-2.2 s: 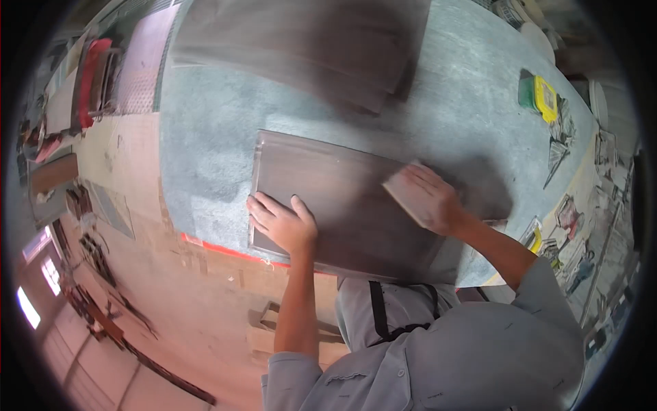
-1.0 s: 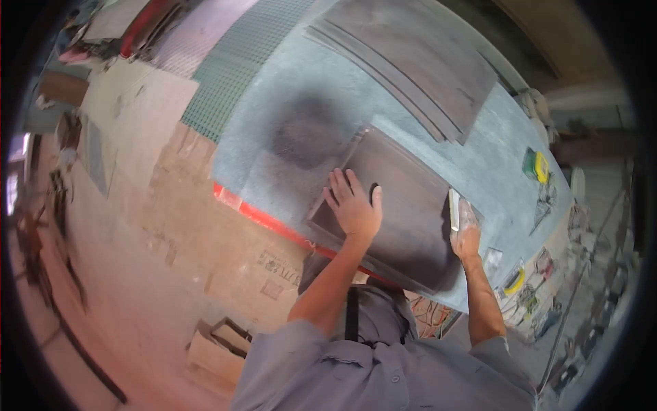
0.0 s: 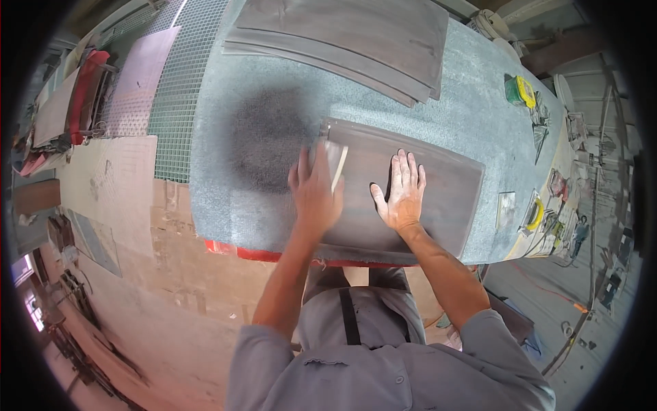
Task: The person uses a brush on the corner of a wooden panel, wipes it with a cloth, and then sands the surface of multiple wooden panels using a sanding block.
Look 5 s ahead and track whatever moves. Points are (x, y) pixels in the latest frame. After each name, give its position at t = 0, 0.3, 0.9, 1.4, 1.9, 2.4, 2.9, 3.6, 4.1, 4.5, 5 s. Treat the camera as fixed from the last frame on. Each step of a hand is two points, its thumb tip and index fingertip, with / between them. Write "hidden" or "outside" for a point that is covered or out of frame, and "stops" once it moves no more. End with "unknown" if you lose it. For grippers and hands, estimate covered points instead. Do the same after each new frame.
white sanding pad: (331, 166) (324, 208) (331, 168) (324, 139) (314, 250) (326, 204) (334, 158) (287, 305) (402, 270) (388, 253) (332, 245)
dark wooden panel: (395, 195) (394, 194) (396, 191) (386, 195) (388, 193) (395, 193) (397, 191) (394, 197) (400, 212) (387, 194) (389, 192)
left hand: (336, 182)/(318, 149) (330, 223)/(314, 191) (338, 182)/(323, 148) (336, 161)/(317, 129) (323, 259)/(307, 229) (330, 217)/(315, 186) (339, 169)/(323, 137) (299, 313)/(282, 296) (376, 271)/(362, 251) (332, 202)/(299, 154) (335, 202)/(300, 153)
right hand: (375, 186)/(396, 158) (377, 186)/(399, 157) (373, 189)/(396, 158) (370, 185)/(391, 154) (376, 186)/(396, 155) (376, 186)/(397, 157) (375, 189)/(397, 158) (374, 186)/(394, 156) (411, 282)/(404, 267) (395, 267)/(381, 253) (342, 259)/(323, 244)

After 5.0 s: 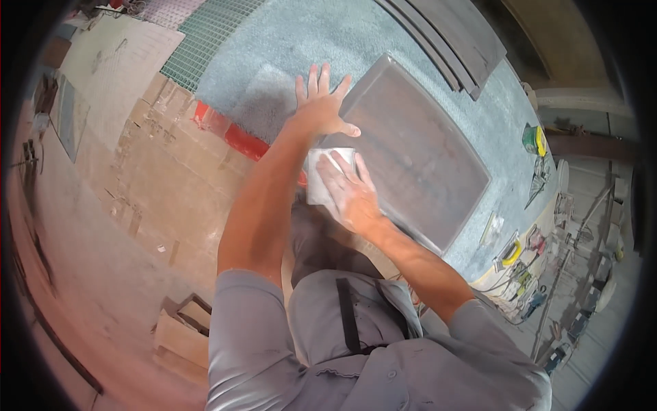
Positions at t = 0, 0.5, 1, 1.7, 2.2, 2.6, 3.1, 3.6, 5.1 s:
white sanding pad: (331, 176) (349, 195) (299, 159) (395, 226) (398, 233) (411, 246) (396, 232) (379, 228) (409, 243)
dark wooden panel: (406, 154) (406, 155) (407, 159) (403, 167) (401, 175) stops
left hand: (353, 136)/(345, 76) (347, 136)/(342, 78) (336, 133)/(334, 76) (396, 118)/(414, 82) (386, 130)/(402, 93) (384, 132)/(403, 95) (392, 142)/(410, 103) (398, 147)/(414, 105) (380, 136)/(405, 98)
right hand: (332, 199)/(323, 168) (358, 220)/(349, 196) (316, 192)/(310, 165) (394, 221)/(416, 238) (408, 228)/(427, 249) (422, 234)/(437, 254) (395, 221)/(411, 243) (372, 200)/(390, 228) (420, 230)/(433, 251)

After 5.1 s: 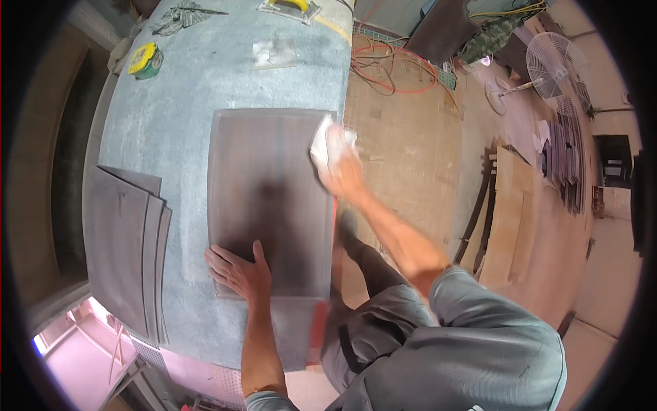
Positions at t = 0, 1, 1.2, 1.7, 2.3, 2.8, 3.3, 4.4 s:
white sanding pad: (332, 145) (323, 288) (323, 281) (331, 125) (319, 134) (312, 106) (208, 65) (208, 65)
yellow-handled sanding block: (289, 6) (289, 6) (289, 6) (289, 6) (289, 6) (289, 6) outside (303, 133)
dark wooden panel: (272, 200) (270, 208) (271, 206) (270, 205) (267, 204) (269, 200) (270, 187) (268, 208)
left hand: (253, 245)/(211, 248) (251, 236)/(210, 243) (253, 237)/(212, 242) (254, 237)/(212, 241) (248, 243)/(212, 246) (248, 247)/(213, 249) (245, 248)/(212, 258) (315, 293)/(316, 287)
right hand: (314, 160)/(329, 130) (312, 302)/(323, 275) (313, 292)/(323, 268) (317, 139)/(332, 112) (311, 160)/(308, 127) (308, 127)/(297, 95) (277, 25)/(277, 1) (309, 129)/(292, 141)

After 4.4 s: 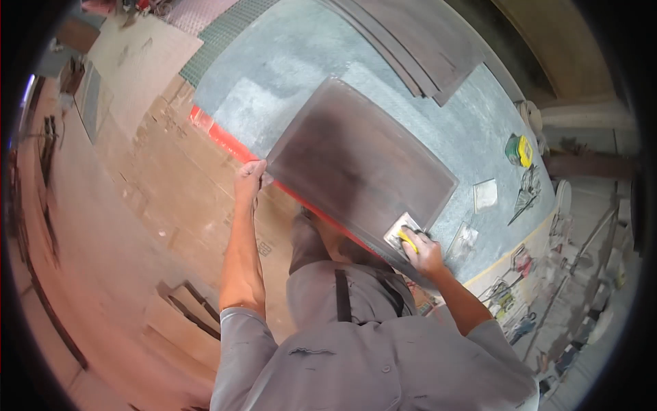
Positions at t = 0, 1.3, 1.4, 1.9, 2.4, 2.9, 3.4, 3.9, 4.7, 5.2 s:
yellow-handled sanding block: (409, 239) (345, 213) (333, 202) (296, 171) (342, 168) (409, 214) (387, 172) (329, 106) (407, 144) (337, 91)
dark wooden panel: (359, 170) (366, 165) (368, 165) (370, 163) (372, 163) (367, 163) (369, 161) (368, 163) (359, 164) (359, 163)
left hand: (263, 160)/(266, 163) (268, 154)/(274, 158) (268, 154)/(275, 158) (268, 155)/(275, 159) (272, 139)/(253, 129) (272, 142)/(250, 135) (284, 129)/(254, 123) (297, 127)/(256, 120) (300, 130)/(255, 121) (298, 132)/(258, 120)
right hand: (402, 241)/(402, 224) (355, 211)/(353, 199) (339, 198)/(337, 186) (302, 168)/(301, 158) (345, 168)/(345, 158) (405, 212)/(405, 201) (389, 177)/(388, 167) (329, 111)/(332, 105) (403, 151)/(404, 141) (336, 97)/(339, 93)

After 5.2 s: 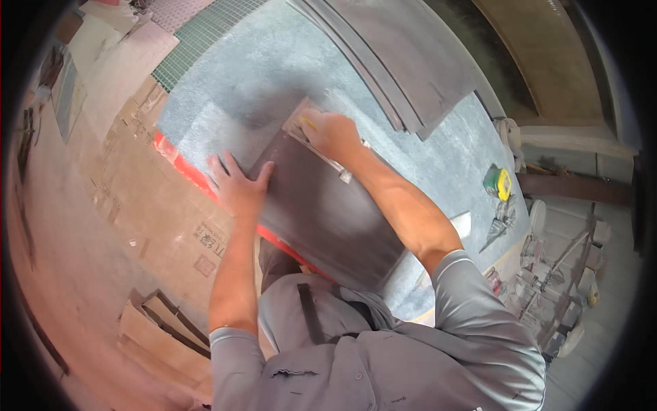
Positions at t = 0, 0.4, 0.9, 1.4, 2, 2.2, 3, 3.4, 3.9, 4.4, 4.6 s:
yellow-handled sanding block: (312, 128) (377, 205) (388, 250) (302, 194) (282, 207) (267, 198) (265, 197) (383, 282) (356, 220) (270, 193) (352, 248)
dark wooden panel: (331, 195) (333, 195) (332, 194) (333, 191) (340, 192) (338, 193) (343, 189) (334, 189) (334, 189) (328, 195) (331, 189)
left hand: (267, 167)/(225, 153) (257, 173)/(228, 154) (260, 222)/(237, 177) (262, 218)/(236, 172) (267, 219)/(231, 169) (266, 220)/(230, 170) (267, 218)/(228, 170) (256, 210)/(225, 183) (365, 234)/(365, 219) (272, 203)/(288, 191) (352, 257)/(356, 247)
right hand: (310, 129)/(314, 124) (372, 202)/(372, 192) (382, 246)/(382, 234) (302, 196)/(303, 186) (272, 202)/(272, 193) (263, 199)/(266, 190) (264, 206)/(267, 197) (378, 279)/(381, 270) (371, 238)/(369, 217) (343, 275)/(385, 273) (346, 273)/(389, 272)

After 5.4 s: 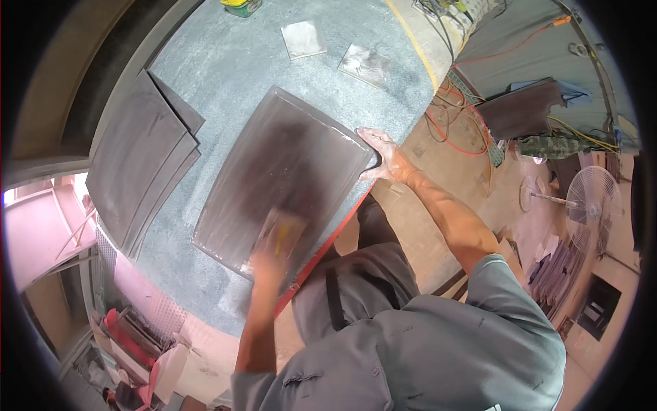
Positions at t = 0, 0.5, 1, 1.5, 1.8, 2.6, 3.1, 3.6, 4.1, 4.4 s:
yellow-handled sanding block: (276, 238) (299, 148) (286, 146) (235, 242) (279, 114) (238, 186) (268, 108) (289, 197) (258, 270) (326, 163)
dark wooden panel: (284, 185) (273, 186) (274, 192) (280, 193) (276, 192) (281, 189) (276, 199) (280, 193) (280, 190) (273, 186)
left hand: (283, 238)/(275, 225) (311, 145)/(304, 145) (293, 146)/(286, 144) (243, 234)/(233, 221) (286, 113)/(280, 116) (240, 185)/(235, 178) (279, 104)/(273, 109) (296, 201)/(290, 186) (270, 264)/(262, 251) (339, 168)/(331, 163)
right hand: (359, 178)/(354, 134) (344, 172)/(346, 132) (345, 151)/(343, 133) (352, 155)/(352, 137) (347, 152)/(344, 134) (355, 153)/(353, 136) (347, 152)/(344, 135) (367, 142)/(355, 135) (381, 127)/(355, 132) (379, 119)/(351, 128)

